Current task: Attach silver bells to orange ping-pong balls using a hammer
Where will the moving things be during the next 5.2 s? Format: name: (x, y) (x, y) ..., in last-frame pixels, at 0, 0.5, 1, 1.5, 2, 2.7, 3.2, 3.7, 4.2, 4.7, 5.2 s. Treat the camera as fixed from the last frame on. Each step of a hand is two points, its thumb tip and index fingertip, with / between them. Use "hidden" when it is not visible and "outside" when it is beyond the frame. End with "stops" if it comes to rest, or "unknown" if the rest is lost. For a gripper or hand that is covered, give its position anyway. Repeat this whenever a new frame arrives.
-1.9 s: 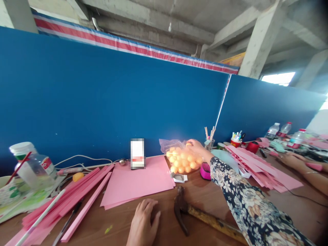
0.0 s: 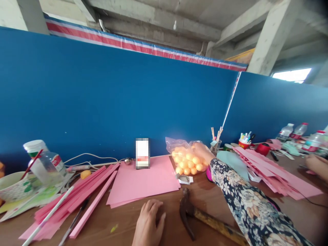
orange ping-pong ball: hidden (196, 145) (196, 145) (183, 167) (166, 221) (168, 218) (167, 218) (164, 215) (163, 217) (164, 217) (166, 220)
left hand: (161, 214)/(162, 206) (161, 214)/(163, 206) (161, 214)/(164, 206) (162, 213)/(164, 203) (161, 217)/(170, 211) (166, 223)/(168, 207) (165, 223)/(166, 205) (161, 214)/(163, 202) (160, 214)/(160, 201) (161, 214)/(163, 204) (164, 216)/(166, 207)

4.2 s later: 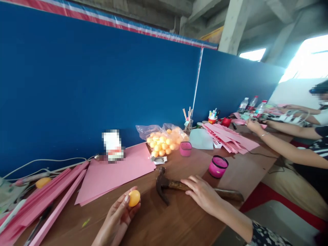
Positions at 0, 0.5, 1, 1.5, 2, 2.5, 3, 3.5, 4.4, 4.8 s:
orange ping-pong ball: (134, 198) (134, 198) (135, 200) (136, 200) (136, 200) (136, 200) (135, 202) (134, 202) (134, 206) (133, 205)
small clear plastic bag: (160, 160) (160, 160) (160, 160) (161, 158) (156, 162) (153, 161) (142, 167) (146, 155) (89, 166) (75, 166)
small silver bells: (159, 160) (159, 160) (159, 160) (160, 158) (155, 163) (150, 162) (145, 165) (139, 169) stops
left hand: (129, 196)/(131, 186) (130, 196)/(134, 187) (131, 197)/(136, 189) (132, 196)/(136, 189) (132, 196)/(136, 190) (132, 197)/(137, 191) (131, 199)/(137, 193) (130, 199)/(138, 193) (130, 204)/(138, 198) (129, 202)/(139, 192)
right hand: (188, 191)/(181, 181) (197, 188)/(189, 177) (163, 162)/(164, 157) (162, 163)/(162, 156) (161, 163)/(157, 158) (156, 163)/(151, 159) (141, 173)/(141, 176) (146, 157)/(141, 155) (91, 166)/(89, 163) (71, 168)/(76, 163)

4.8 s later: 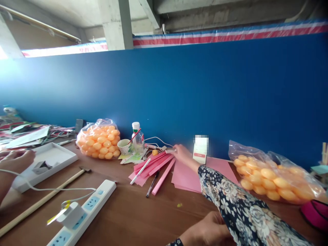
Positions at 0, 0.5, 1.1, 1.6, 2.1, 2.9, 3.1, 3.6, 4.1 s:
orange ping-pong ball: (243, 237) (241, 234) (239, 231) (240, 228) (238, 228) (238, 229) (236, 226) (232, 224) (233, 225)
small clear plastic bag: (170, 150) (157, 149) hidden hidden hidden hidden hidden hidden hidden
pink paper strip: hidden hidden (168, 156) outside outside hidden hidden hidden hidden
left hand: (243, 231)/(246, 225) (245, 218)/(247, 206) (238, 224)/(243, 224) (235, 218)/(238, 215) (233, 220)/(236, 215) (233, 219)/(237, 216) (233, 221)/(232, 211) (231, 217)/(226, 205) (233, 220)/(227, 206)
right hand: (172, 151)/(174, 149) (158, 151)/(160, 149) (169, 161)/(167, 155) outside outside outside outside outside outside

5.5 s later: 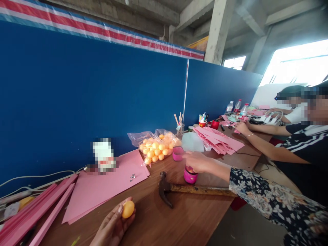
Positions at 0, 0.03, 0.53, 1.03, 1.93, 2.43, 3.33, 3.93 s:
orange ping-pong ball: hidden hidden hidden hidden (155, 178) (140, 187) (145, 188) (151, 192)
left hand: (122, 207)/(125, 196) (122, 207)/(125, 196) (122, 207)/(126, 196) (124, 208)/(125, 195) (123, 208)/(129, 200) stops

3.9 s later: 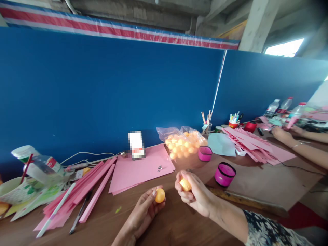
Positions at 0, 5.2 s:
right hand: (182, 172)/(181, 181) (75, 173)/(72, 174)

